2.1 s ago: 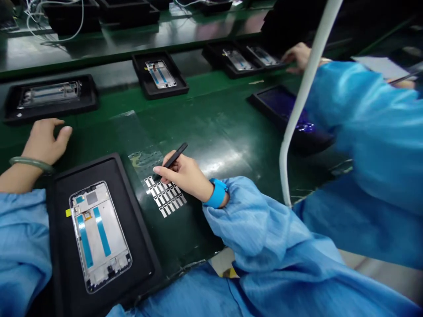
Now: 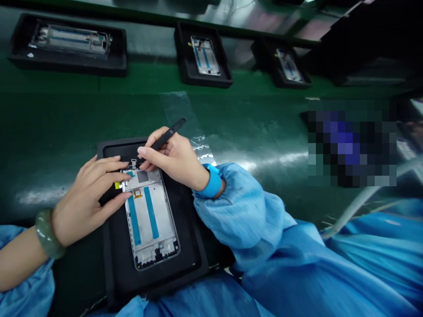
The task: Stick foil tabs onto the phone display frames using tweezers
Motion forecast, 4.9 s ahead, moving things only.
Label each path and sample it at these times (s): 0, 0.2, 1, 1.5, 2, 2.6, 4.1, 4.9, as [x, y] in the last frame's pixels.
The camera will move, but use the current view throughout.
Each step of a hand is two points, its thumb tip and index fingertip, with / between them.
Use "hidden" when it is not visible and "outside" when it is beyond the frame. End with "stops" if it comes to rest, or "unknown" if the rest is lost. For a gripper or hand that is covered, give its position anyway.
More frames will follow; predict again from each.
black tweezers: [164, 138] [161, 142] [161, 142] [161, 143] [164, 143] [167, 145] [161, 151] [164, 149]
right hand: [136, 148]/[147, 147] [135, 153]/[146, 152] [136, 160]/[145, 153] [137, 159]/[145, 154] [137, 157]/[146, 152] [138, 157]/[143, 151] [137, 161]/[140, 158] [138, 160]/[142, 156]

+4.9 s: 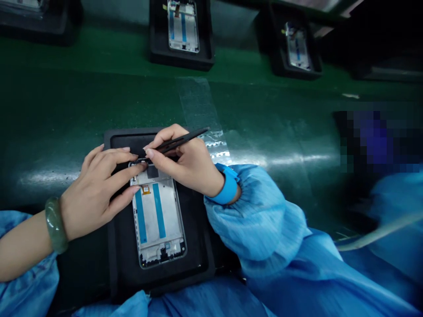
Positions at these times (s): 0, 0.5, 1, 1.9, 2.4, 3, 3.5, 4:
black tweezers: [178, 142] [176, 142] [175, 141] [170, 154] [165, 155] [175, 143] [192, 128] [218, 57]
left hand: [132, 185]/[144, 167] [133, 185]/[144, 167] [132, 185]/[144, 167] [133, 184]/[144, 169] [133, 184]/[145, 167] [132, 184]/[145, 166] [132, 181]/[143, 163] [206, 216]/[180, 204]
right hand: [147, 153]/[153, 149] [146, 152]/[151, 150] [146, 152]/[151, 149] [142, 158]/[147, 154] [139, 159]/[143, 155] [150, 149]/[152, 150] [155, 135]/[164, 133] [198, 63]/[189, 77]

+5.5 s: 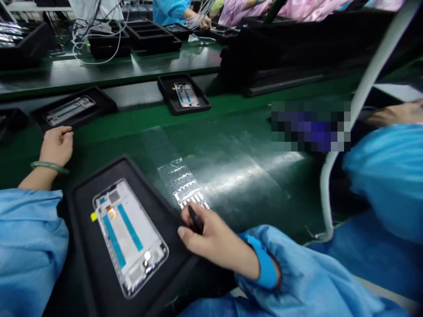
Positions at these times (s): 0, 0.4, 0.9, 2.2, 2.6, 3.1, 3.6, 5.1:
black tweezers: [195, 219] [226, 189] [198, 180] [170, 183] [132, 183] [127, 179] stops
small foil tab: [176, 196] [176, 196] [176, 196] [143, 204] [111, 215] [114, 207] stops
right hand: [180, 228]/[191, 225] [207, 184]/[201, 200] [180, 187]/[186, 185] [154, 183]/[159, 187] [106, 199]/[117, 193] [106, 194]/[116, 189] [107, 197]/[114, 192] [105, 195]/[113, 193]

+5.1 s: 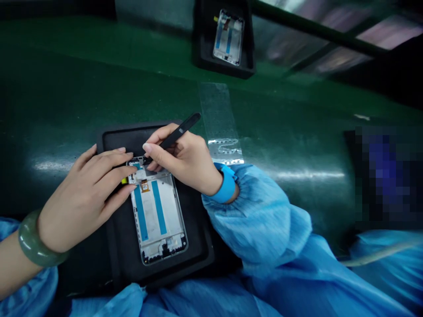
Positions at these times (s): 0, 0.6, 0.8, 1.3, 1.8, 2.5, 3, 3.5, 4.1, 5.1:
black tweezers: [173, 137] [172, 138] [171, 138] [171, 138] [172, 137] [183, 131] [175, 141] [175, 147] [175, 146] [168, 162]
left hand: [131, 188]/[136, 171] [130, 189]/[136, 173] [131, 188]/[136, 172] [130, 188]/[136, 172] [130, 184]/[143, 168] [133, 182]/[142, 164] [132, 182]/[144, 163] [132, 182]/[145, 164] [135, 182]/[145, 163] [135, 182]/[143, 166]
right hand: [145, 148]/[149, 147] [143, 150]/[148, 147] [143, 150]/[149, 148] [144, 150]/[149, 146] [143, 150]/[148, 147] [154, 135]/[157, 129] [147, 149]/[147, 140] [150, 150]/[147, 150] [147, 150]/[148, 148] [142, 159]/[142, 156]

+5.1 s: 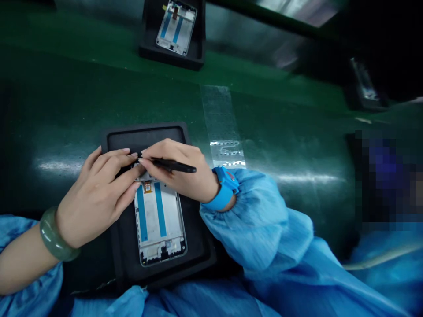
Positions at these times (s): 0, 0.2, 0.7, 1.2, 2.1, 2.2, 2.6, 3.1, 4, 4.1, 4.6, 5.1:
black tweezers: [169, 164] [182, 139] [184, 137] [193, 133] [176, 147] [173, 149] [169, 147] [178, 144] [176, 142] [170, 149] [174, 146] [168, 145]
right hand: [143, 160]/[143, 157] [150, 148]/[152, 146] [152, 145]/[156, 144] [159, 140]/[163, 139] [151, 150]/[150, 147] [150, 151]/[149, 149] [142, 153]/[146, 148] [151, 146]/[150, 146] [150, 147]/[149, 147] [147, 150]/[146, 149] [149, 150]/[148, 149] [143, 153]/[145, 148]

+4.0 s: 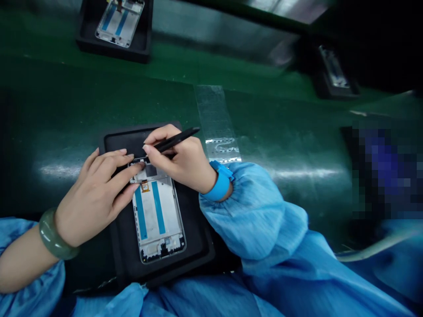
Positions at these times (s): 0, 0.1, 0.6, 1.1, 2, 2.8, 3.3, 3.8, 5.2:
black tweezers: [172, 142] [167, 148] [170, 146] [164, 145] [174, 121] [272, 90] [282, 174] [301, 190] [272, 192]
black tray with phone display frame: [157, 210] [157, 210] [157, 210] [157, 210] [158, 207] [210, 18] stops
black tray with phone display frame: [118, 22] [118, 22] [118, 22] [118, 22] [118, 22] [76, 9] [99, 63] [180, 206] [172, 194]
clear sheet of foil tabs: [224, 153] [224, 153] [224, 153] [224, 153] [224, 153] [224, 153] [224, 153] [224, 153] [252, 198]
left hand: [134, 185]/[142, 167] [133, 185]/[141, 167] [134, 185]/[141, 167] [134, 185]/[142, 167] [119, 169]/[126, 142] [109, 53]/[96, 51] [124, 113]/[116, 108] [207, 259]/[194, 236] [250, 203]/[237, 190]
right hand: [147, 147]/[146, 147] [144, 150]/[143, 149] [146, 150]/[145, 149] [140, 153]/[143, 148] [170, 122]/[174, 120] [279, 70]/[249, 93] [257, 169]/[259, 172] [279, 180]/[267, 182] [248, 195]/[246, 198]

